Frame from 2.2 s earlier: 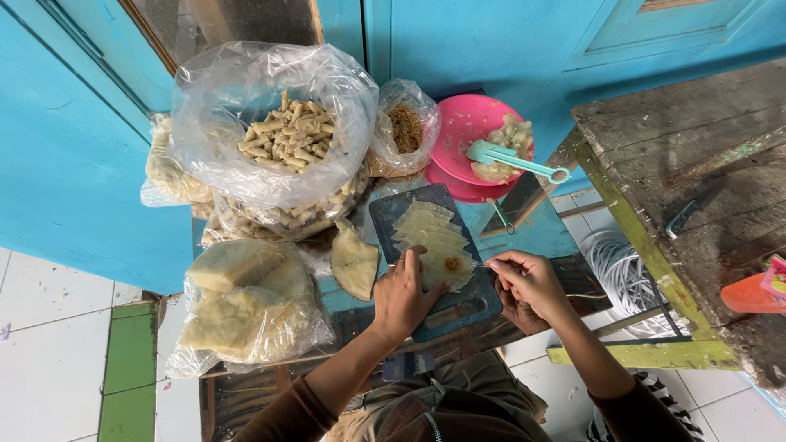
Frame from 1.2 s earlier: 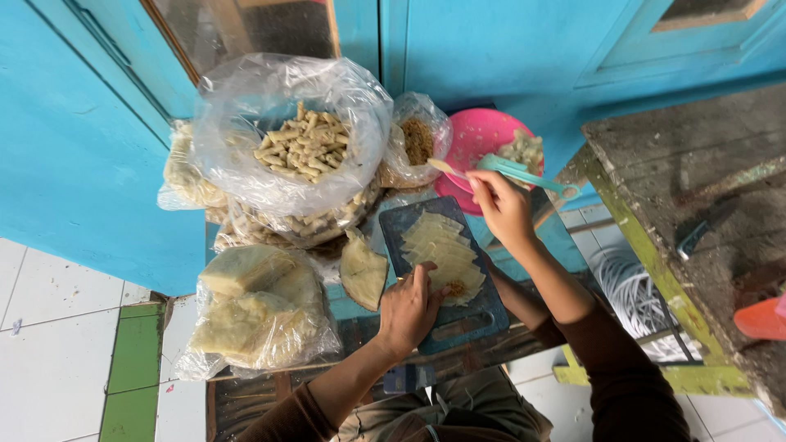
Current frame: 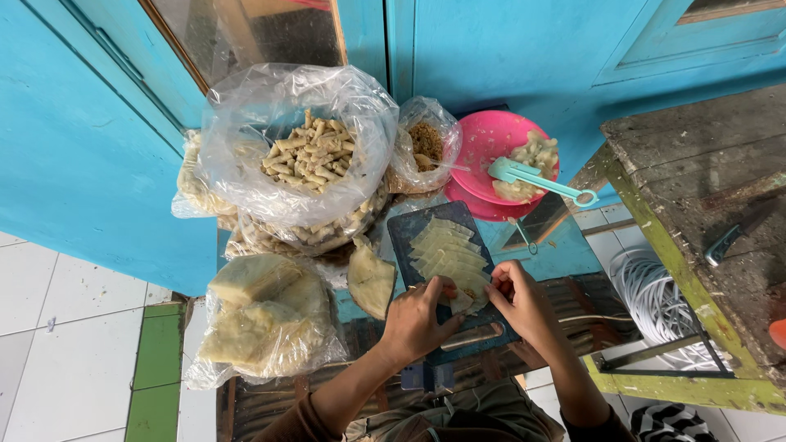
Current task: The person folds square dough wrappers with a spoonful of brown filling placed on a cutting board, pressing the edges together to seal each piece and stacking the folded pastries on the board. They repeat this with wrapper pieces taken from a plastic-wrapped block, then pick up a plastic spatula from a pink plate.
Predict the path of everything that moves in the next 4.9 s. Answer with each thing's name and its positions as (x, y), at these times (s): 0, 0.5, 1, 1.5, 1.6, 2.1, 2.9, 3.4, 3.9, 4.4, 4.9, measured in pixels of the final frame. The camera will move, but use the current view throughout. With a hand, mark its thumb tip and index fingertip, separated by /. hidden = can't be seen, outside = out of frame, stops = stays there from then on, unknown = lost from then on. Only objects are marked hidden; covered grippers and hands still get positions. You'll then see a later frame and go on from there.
left hand: (460, 320)/(450, 286) (450, 303)/(453, 299) (451, 292)/(448, 288) (449, 296)/(453, 288) (451, 299)/(454, 289) (452, 296)/(454, 290) (456, 301)/(454, 293) (457, 298)/(453, 294) (454, 292)/(448, 292) (454, 287)/(446, 287) (455, 281)/(443, 283)
right hand: (486, 289)/(496, 278) (478, 296)/(474, 275) (471, 302)/(468, 273) (475, 287)/(474, 278) (473, 293)/(472, 281) (486, 313)/(478, 305) (510, 292)/(512, 280) (469, 292)/(478, 288) (471, 297)/(469, 288) (470, 284)/(470, 278) (467, 277)/(469, 273)

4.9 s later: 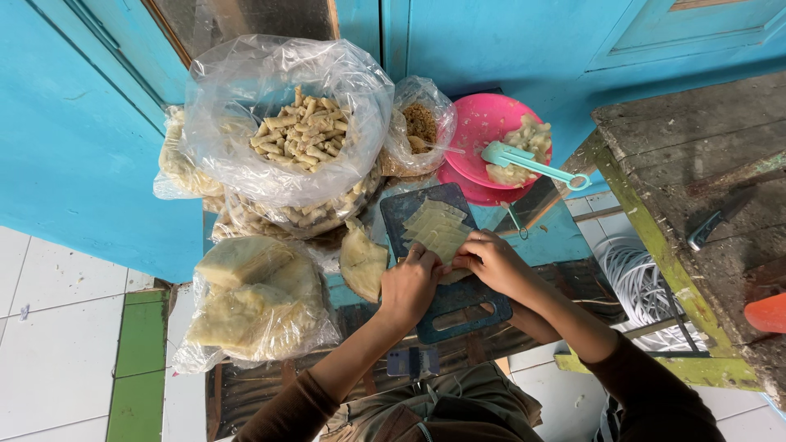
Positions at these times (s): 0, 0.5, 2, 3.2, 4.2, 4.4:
thin dough wrapper: (448, 268) (451, 265) (443, 250) hidden hidden hidden
left hand: (446, 266)/(434, 268) (436, 261)/(433, 257) (439, 270)/(420, 253) (441, 267)/(431, 256) stops
right hand: (457, 263)/(460, 259) (457, 261)/(460, 252) (464, 254)/(449, 242) (440, 147)/(444, 142) (453, 128)/(451, 126) (451, 130)/(450, 128)

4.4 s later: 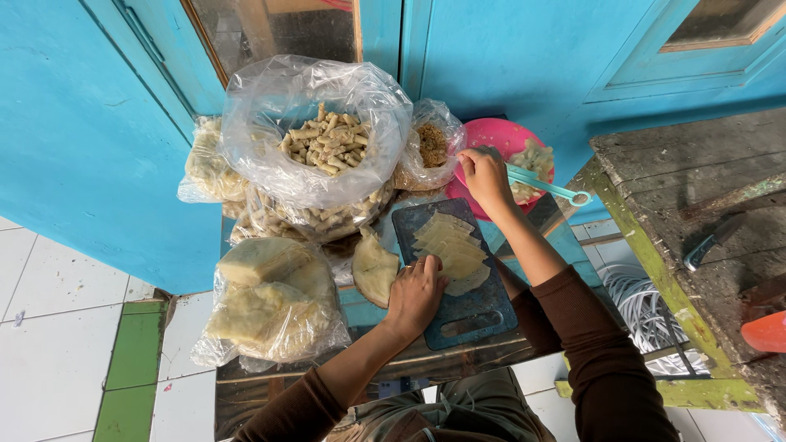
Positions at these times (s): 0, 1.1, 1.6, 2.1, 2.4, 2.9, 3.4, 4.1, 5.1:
small clear plastic spoon: (447, 153) (473, 267) (473, 272) (473, 272) (477, 275) (452, 147) (446, 160) stops
thin dough wrapper: (458, 260) (459, 272) (457, 274) (456, 281) (457, 280) (460, 277) (462, 279) (459, 282) (454, 286)
left hand: (445, 279)/(436, 268) (455, 288)/(434, 263) (462, 291)/(434, 262) (466, 295)/(436, 263) (467, 294)/(437, 263) (460, 292)/(436, 261) (457, 301)/(440, 263) (445, 285)/(446, 281) (450, 290)/(445, 283)
right hand: (458, 151)/(457, 148) (505, 273)/(496, 267) (499, 276)/(494, 265) (505, 281)/(499, 270) (508, 276)/(502, 270) (472, 154)/(471, 146) (483, 276)/(495, 266) (470, 279)/(466, 262) (465, 290)/(464, 280)

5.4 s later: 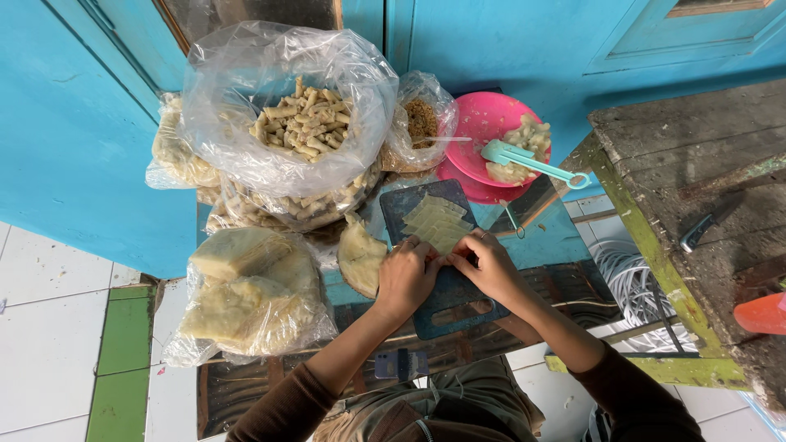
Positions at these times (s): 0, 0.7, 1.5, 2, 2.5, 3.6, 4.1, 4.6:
small clear plastic spoon: (437, 140) (437, 140) (437, 140) (437, 140) (437, 140) (432, 133) (442, 129) (461, 226)
thin dough wrapper: (445, 259) (444, 253) (443, 248) (439, 234) (470, 198) (272, 133) stops
left hand: (442, 260)/(432, 257) (437, 251)/(429, 249) (436, 245)/(424, 244) (438, 256)/(422, 230) (438, 250)/(426, 244) (438, 249)/(425, 232) (441, 250)/(427, 232) (453, 258)/(426, 231)
right hand: (451, 259)/(457, 252) (452, 253)/(456, 246) (449, 247)/(450, 238) (462, 239)/(448, 218) (487, 190)/(484, 182) (437, 126)/(435, 123) (457, 127)/(457, 125) (486, 233)/(483, 227)

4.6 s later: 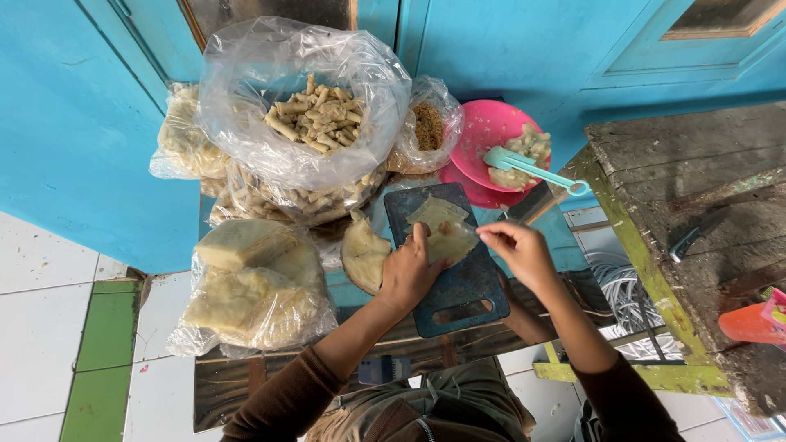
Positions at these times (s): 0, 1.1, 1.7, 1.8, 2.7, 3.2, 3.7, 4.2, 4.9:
small clear plastic spoon: (459, 230) (461, 250) (437, 137) stops
thin dough wrapper: (446, 243) (444, 249) (444, 248) (444, 249) (442, 258) (432, 254) (431, 258) (433, 253) (436, 250)
left hand: (450, 261)/(425, 233) (454, 265)/(425, 235) (443, 262)/(422, 231) (437, 257)/(422, 230) (431, 267)/(432, 255) (426, 251)/(423, 248) (430, 262)/(423, 255) (422, 249)/(421, 247) (428, 244)/(423, 238)
right hand: (484, 237)/(480, 231) (480, 255)/(478, 247) (456, 143)/(456, 128) (452, 159)/(455, 147) (445, 247)/(446, 246) (434, 255)/(442, 249) (441, 257)/(445, 248) (441, 253)/(444, 245) (447, 246)/(446, 239)

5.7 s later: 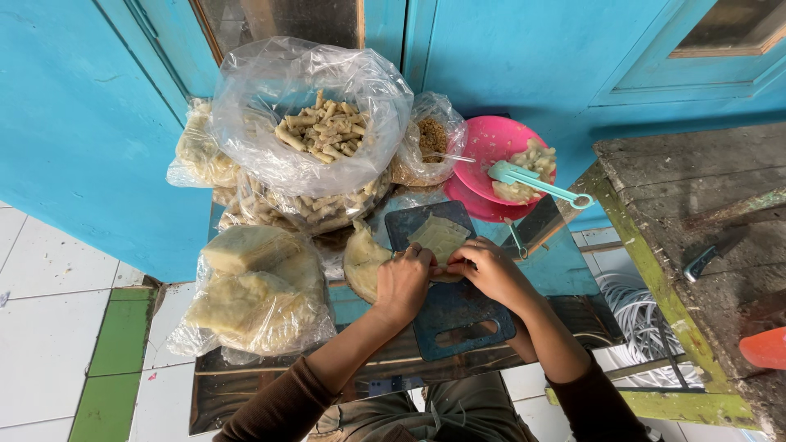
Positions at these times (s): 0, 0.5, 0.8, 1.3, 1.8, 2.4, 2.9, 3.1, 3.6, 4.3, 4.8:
small clear plastic spoon: (443, 156) (443, 156) (443, 156) (443, 156) (443, 156) (443, 156) (439, 151) (436, 154) (448, 150) (470, 261) (470, 262)
thin dough wrapper: (442, 270) (441, 271) (438, 268) (447, 248) (442, 247) hidden hidden hidden hidden hidden hidden
left hand: (438, 267)/(429, 265) (432, 264)/(425, 261) (428, 265)/(426, 263) (441, 274)/(424, 245) (446, 262)/(427, 227) (440, 275)/(431, 263) (442, 269)/(432, 263) (446, 268)/(436, 262) (441, 267)/(431, 249) (460, 279)/(432, 246) (464, 282)/(434, 249)
right hand: (453, 270)/(455, 262) (449, 272)/(451, 263) (449, 268)/(449, 258) (455, 254)/(455, 243) (459, 247)/(457, 240) (438, 128)/(447, 129) (446, 147)/(445, 145) (435, 148)/(434, 146) (468, 150)/(464, 146) (493, 271)/(490, 264) (497, 271)/(494, 262)

